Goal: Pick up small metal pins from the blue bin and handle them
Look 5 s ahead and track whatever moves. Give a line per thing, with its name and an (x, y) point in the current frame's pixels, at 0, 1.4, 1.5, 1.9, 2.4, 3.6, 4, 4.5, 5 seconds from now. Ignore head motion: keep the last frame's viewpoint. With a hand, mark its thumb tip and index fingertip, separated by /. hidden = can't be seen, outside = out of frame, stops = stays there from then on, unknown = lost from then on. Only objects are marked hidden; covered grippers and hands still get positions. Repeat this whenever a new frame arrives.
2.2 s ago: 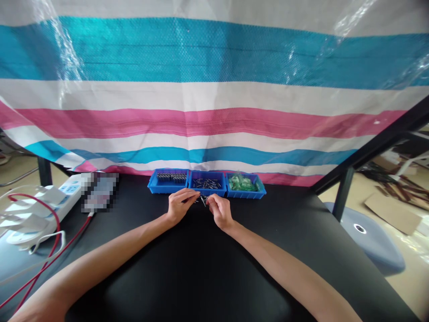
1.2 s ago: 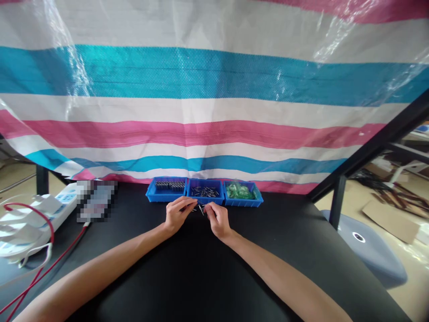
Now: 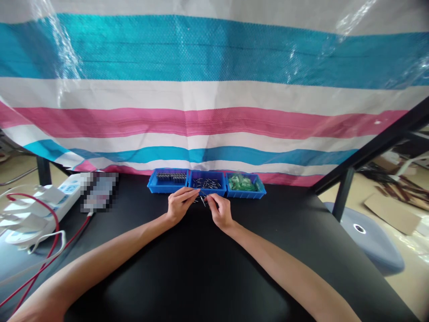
right hand: (209, 198)/(205, 202) (206, 200)/(208, 209) (207, 200)/(208, 209) (206, 200)/(209, 210) stops

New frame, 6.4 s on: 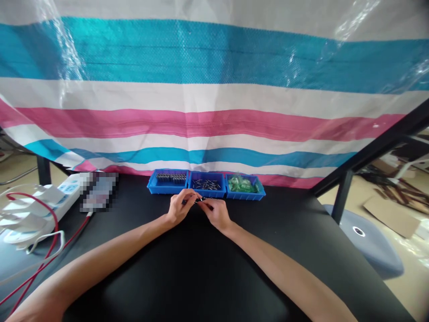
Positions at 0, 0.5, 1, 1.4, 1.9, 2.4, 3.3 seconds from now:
right hand: (200, 202)/(200, 208) (203, 200)/(200, 197) (206, 198)/(204, 202) (204, 199)/(204, 208) (205, 199)/(203, 203) (201, 204)/(199, 206) (202, 202)/(199, 207)

